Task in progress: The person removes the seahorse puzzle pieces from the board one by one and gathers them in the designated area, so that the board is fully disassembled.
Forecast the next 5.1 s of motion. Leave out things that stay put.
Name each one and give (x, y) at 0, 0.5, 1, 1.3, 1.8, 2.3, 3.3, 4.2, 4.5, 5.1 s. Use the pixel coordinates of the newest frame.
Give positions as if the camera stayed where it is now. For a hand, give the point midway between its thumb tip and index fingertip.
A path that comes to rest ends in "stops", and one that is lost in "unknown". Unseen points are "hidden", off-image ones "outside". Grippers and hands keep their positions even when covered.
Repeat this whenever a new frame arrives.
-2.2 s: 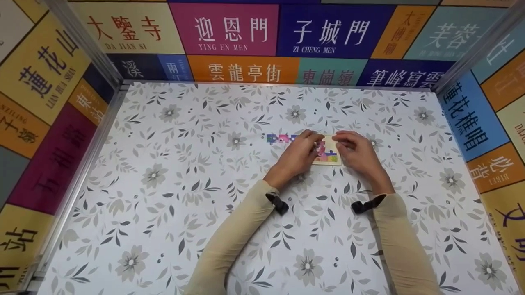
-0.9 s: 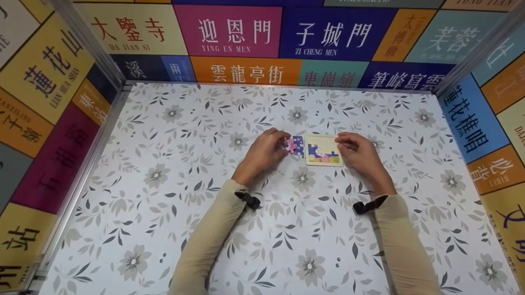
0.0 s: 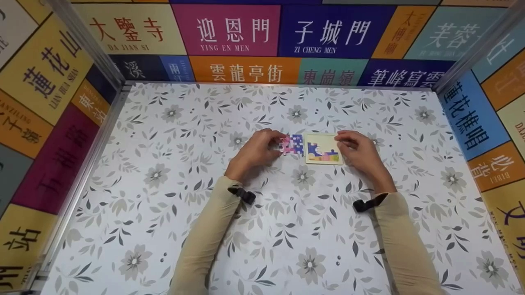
left hand: (288, 142) (288, 143) (288, 143) (291, 142) (308, 145) (321, 145) stops

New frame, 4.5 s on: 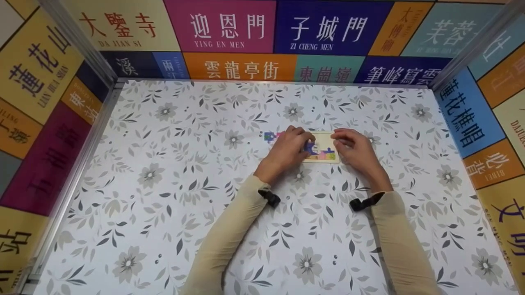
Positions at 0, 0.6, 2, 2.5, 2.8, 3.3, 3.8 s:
dark blue puzzle piece: (309, 147) (310, 144) (264, 140) (269, 146) stops
left hand: (316, 143) (317, 140) (273, 136) (274, 144) (272, 145) (272, 146) (277, 144)

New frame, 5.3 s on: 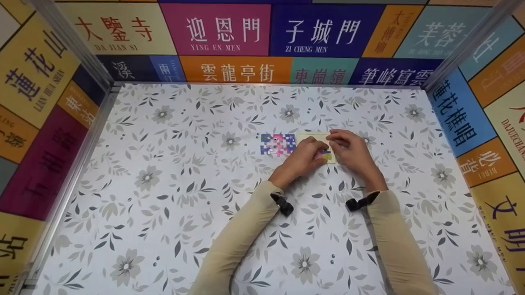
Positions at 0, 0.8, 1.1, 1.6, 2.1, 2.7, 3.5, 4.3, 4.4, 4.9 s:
green and blue puzzle piece: (326, 155) (326, 155) (327, 155) (327, 155) (327, 155) (321, 153) (292, 159) stops
left hand: (331, 150) (331, 149) (331, 149) (331, 149) (330, 149) (325, 146) (298, 156) stops

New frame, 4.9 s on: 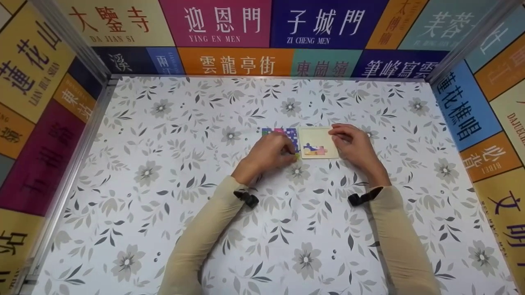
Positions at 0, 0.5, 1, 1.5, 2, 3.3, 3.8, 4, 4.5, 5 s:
pink and orange puzzle piece: (320, 151) (320, 151) (320, 151) (320, 151) (320, 150) (289, 144) (281, 155) (281, 156) (282, 156) hidden
left hand: (300, 152) (320, 147) (324, 147) (324, 144) (325, 145) (293, 141) (284, 151) (285, 153) (284, 153) (290, 151)

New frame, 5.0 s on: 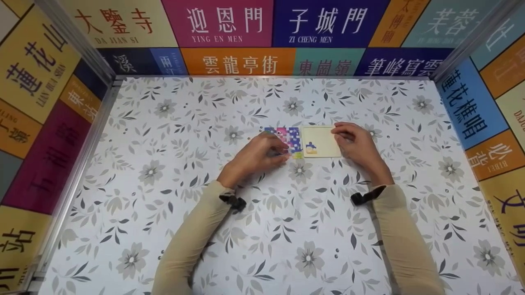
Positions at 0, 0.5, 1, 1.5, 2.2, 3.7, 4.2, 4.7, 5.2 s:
blue and yellow puzzle piece: (311, 148) (311, 148) (311, 148) (310, 148) (311, 148) (313, 149) (304, 147) (285, 147) (274, 152)
left hand: (293, 150) (313, 150) (322, 146) (317, 142) (318, 141) (317, 144) (310, 141) (294, 143) (283, 147)

